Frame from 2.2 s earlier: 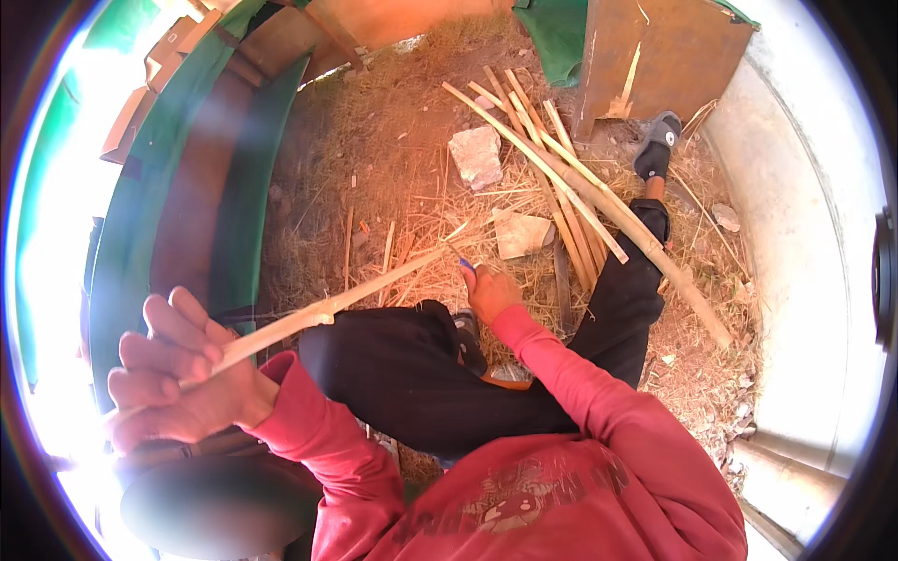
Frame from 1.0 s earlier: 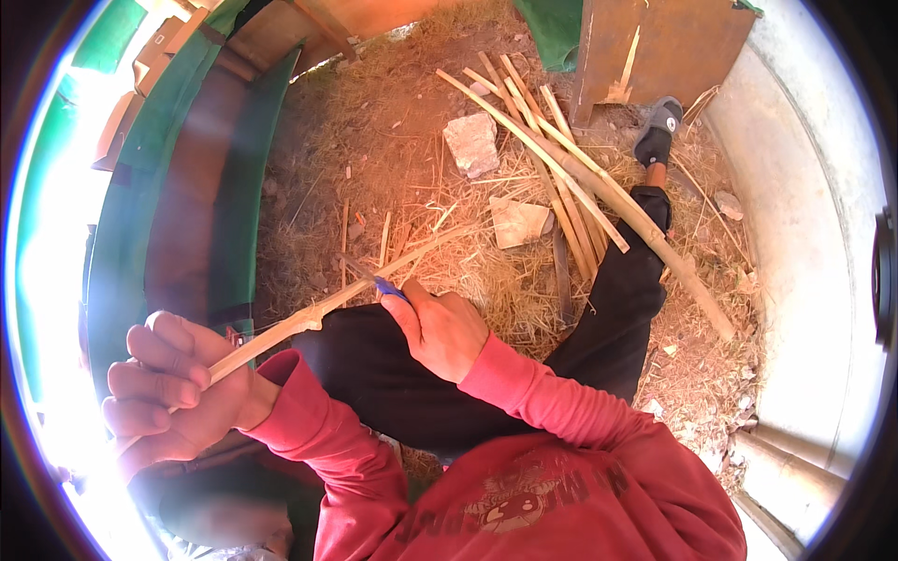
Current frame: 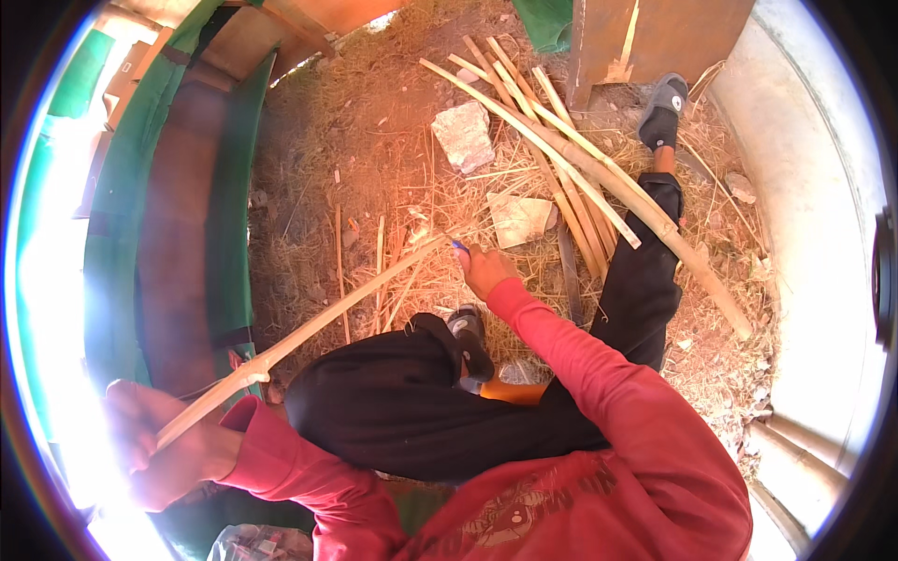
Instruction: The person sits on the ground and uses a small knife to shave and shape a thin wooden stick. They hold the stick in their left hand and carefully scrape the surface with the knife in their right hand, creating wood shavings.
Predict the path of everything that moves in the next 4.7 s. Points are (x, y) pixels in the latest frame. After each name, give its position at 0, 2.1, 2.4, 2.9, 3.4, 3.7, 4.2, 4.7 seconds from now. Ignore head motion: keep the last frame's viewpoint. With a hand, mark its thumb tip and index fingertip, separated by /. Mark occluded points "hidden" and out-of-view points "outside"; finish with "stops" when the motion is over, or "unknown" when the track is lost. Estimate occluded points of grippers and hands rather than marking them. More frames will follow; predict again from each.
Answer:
thin tapered bamboo stick: (255, 367) (287, 418) (299, 425) (299, 418) (283, 427) (286, 438) (278, 455) (281, 439)
blue-handled utility knife: (459, 245) (447, 310) (390, 348) (380, 353) (389, 362) (370, 367) (390, 352) (397, 336)
left hand: (118, 516)/(134, 480) outside/(190, 531) outside/(211, 549) outside/(206, 554) outside/(194, 525) outside/(204, 534) (163, 559)/(190, 512) outside/(203, 531)
right hand: (461, 254)/(475, 254) (441, 331)/(456, 330) (399, 361)/(421, 357) (385, 371)/(408, 363) (400, 382)/(425, 380) (378, 382)/(399, 376) (403, 370)/(422, 366) (398, 348)/(421, 341)

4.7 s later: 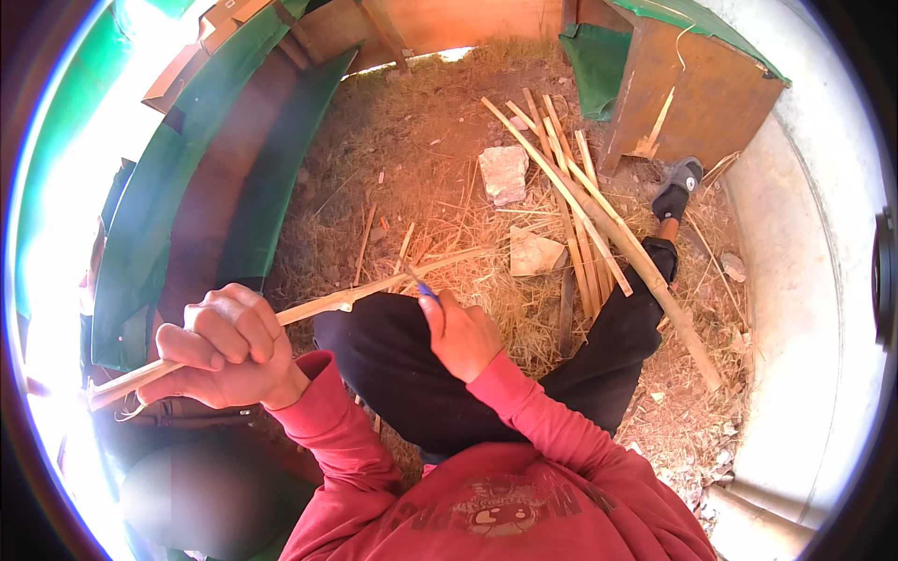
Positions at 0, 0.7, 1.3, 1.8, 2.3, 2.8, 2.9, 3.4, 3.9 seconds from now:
thin tapered bamboo stick: (341, 299) (336, 303) (330, 298) (332, 303) (336, 293) (327, 298) (330, 298) (328, 293) (350, 215)
blue-handled utility knife: (425, 290) (429, 291) (408, 297) (415, 298) (514, 291) (451, 264) (463, 259) (494, 275) (387, 289)
left hand: (143, 399)/(211, 368) (145, 411)/(208, 383) (139, 400)/(198, 373) (155, 407)/(195, 389) (141, 383)/(198, 363) (140, 395)/(195, 369) (142, 396)/(197, 371) (136, 374)/(182, 367) (110, 239)/(189, 228)
right hand: (425, 297)/(441, 303) (430, 301)/(446, 304) (413, 310)/(424, 304) (421, 305)/(439, 308) (508, 296)/(518, 302) (456, 272)/(468, 283) (464, 262)/(476, 273) (492, 280)/(499, 294) (389, 299)/(389, 283)

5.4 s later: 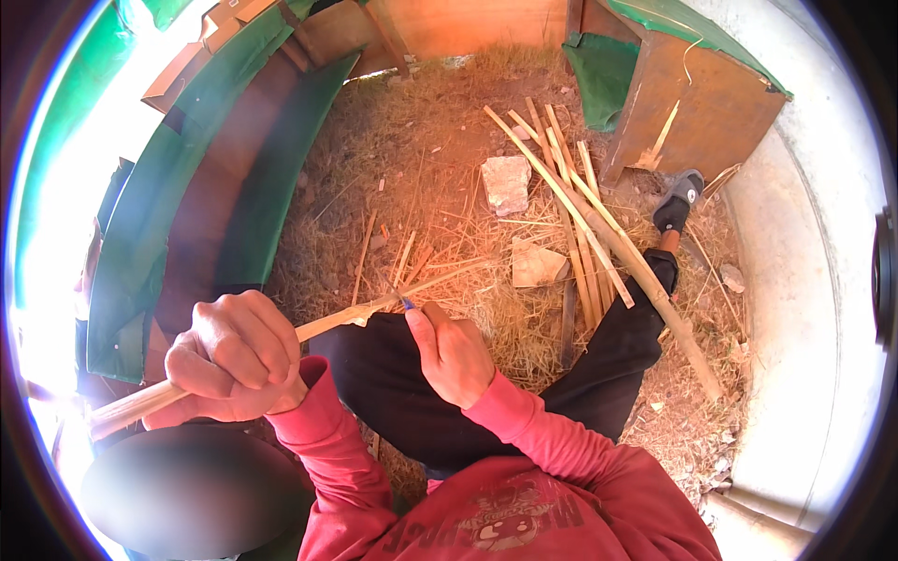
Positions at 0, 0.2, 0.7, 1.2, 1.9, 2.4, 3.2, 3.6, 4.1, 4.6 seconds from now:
thin tapered bamboo stick: (356, 313) (355, 318) (353, 320) (355, 306) (349, 303) (362, 301) (339, 285) (358, 304) (350, 318) (346, 329)
blue-handled utility knife: (407, 303) (414, 304) (405, 319) (435, 294) (430, 289) (412, 287) (461, 281) (422, 297) (420, 305) (483, 300)
left hand: (143, 426)/(226, 395) (155, 437)/(226, 404) (153, 438)/(221, 400) (143, 413)/(209, 374) (137, 399)/(204, 357) (137, 394)/(213, 355) (127, 363)/(196, 327) (141, 404)/(213, 366) (149, 419)/(214, 378) (150, 450)/(207, 405)
right hand: (413, 315)/(425, 325) (419, 309)/(433, 320) (406, 328)/(426, 335) (435, 302)/(448, 308) (424, 300)/(441, 310) (419, 298)/(433, 300) (464, 290)/(470, 300) (427, 303)/(438, 309) (426, 315)/(437, 322) (483, 311)/(489, 317)

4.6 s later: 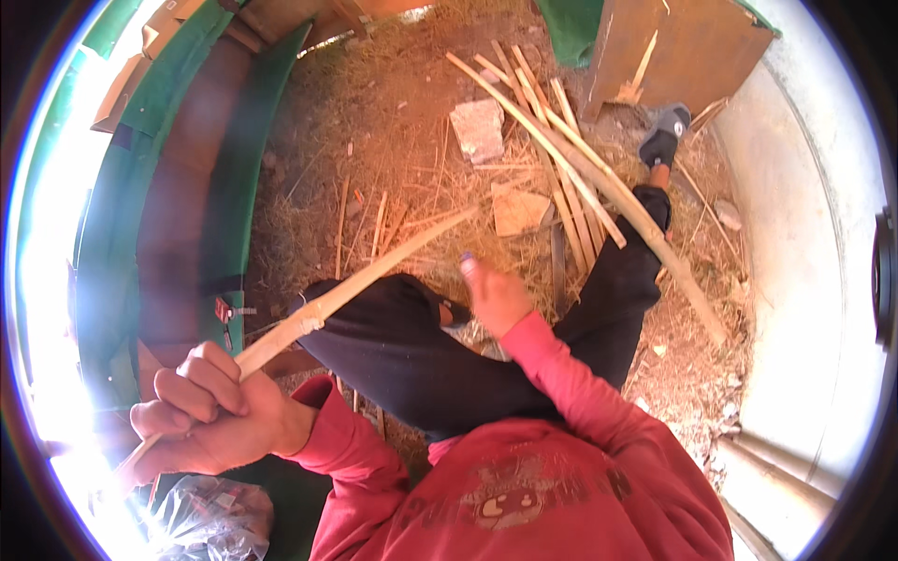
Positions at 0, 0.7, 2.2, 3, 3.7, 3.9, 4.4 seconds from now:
thin tapered bamboo stick: (309, 317) (329, 326) (329, 331) (318, 317) (303, 323) (306, 323) (335, 335)
blue-handled utility knife: (466, 258) (405, 298) (410, 285) (482, 258) (538, 251) (493, 258) (405, 309)
left hand: (146, 477)/(184, 424) (173, 494)/(219, 445) (183, 496)/(226, 457) (166, 475)/(206, 443) (155, 462)/(190, 439) (163, 464)/(196, 441) (239, 477)/(249, 469)
right hand: (467, 270)/(475, 274) (412, 311)/(427, 310) (412, 293)/(433, 296) (488, 260)/(492, 276) (530, 249)/(543, 261) (496, 259)/(502, 278) (409, 323)/(430, 324)

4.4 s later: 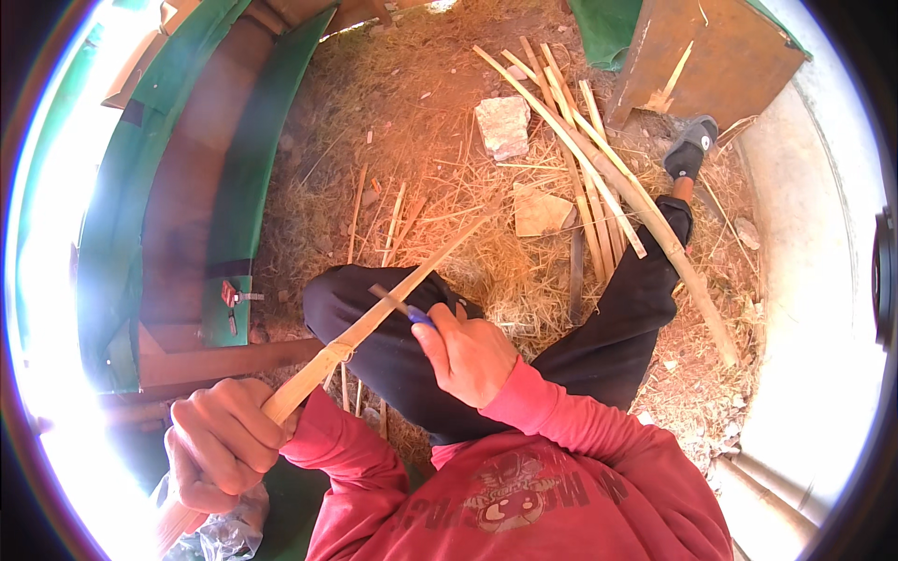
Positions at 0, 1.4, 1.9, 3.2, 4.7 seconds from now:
thin tapered bamboo stick: (338, 349) (341, 344) (315, 316) (320, 323) (324, 334)
blue-handled utility knife: (415, 314) (400, 320) (429, 258) (478, 236) (410, 296)
left hand: (232, 504)/(242, 494) (190, 535)/(232, 488) (155, 484)/(193, 446) (157, 491)/(198, 456) (183, 514)/(221, 476)
right hand: (420, 330)/(442, 331) (404, 336)/(424, 324) (432, 273)/(450, 274) (475, 237)/(489, 244) (422, 293)/(441, 294)

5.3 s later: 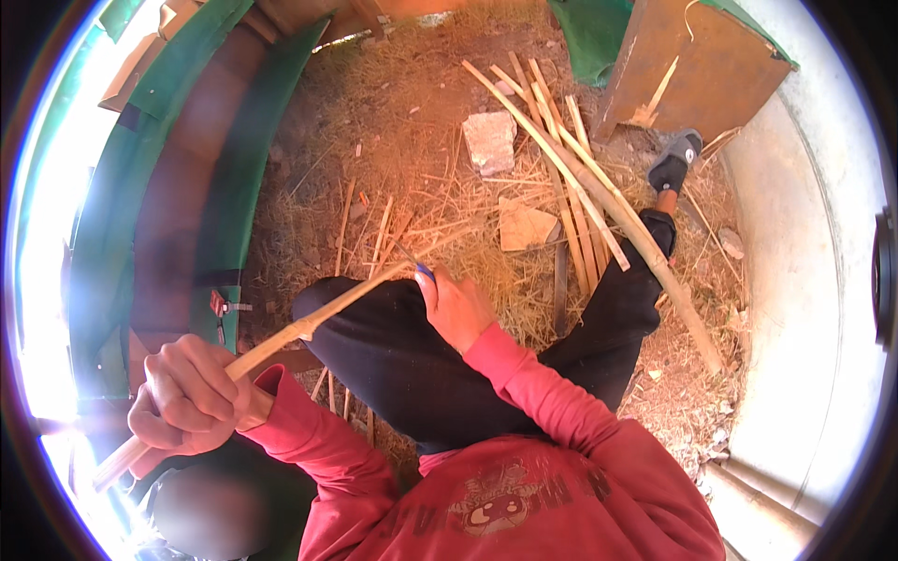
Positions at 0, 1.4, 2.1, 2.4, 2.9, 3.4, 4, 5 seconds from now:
thin tapered bamboo stick: (302, 328) (314, 356) (312, 358) (307, 344) (304, 344) (308, 336) (314, 342) (317, 327)
blue-handled utility knife: (422, 269) (466, 264) (438, 275) (440, 259) (456, 266) (466, 267) (453, 268) (470, 254)
left hand: (145, 477)/(191, 440) (205, 501)/(227, 484) (218, 487)/(233, 485) (188, 490)/(216, 470) (159, 490)/(203, 454) (160, 491)/(205, 458) (174, 505)/(210, 469) (159, 492)/(197, 460)
right hand: (427, 271)/(443, 273) (462, 272)/(471, 282) (443, 284)/(452, 295) (440, 272)/(450, 282) (453, 264)/(465, 267) (466, 284)/(464, 296) (454, 278)/(464, 271) (467, 266)/(480, 262)

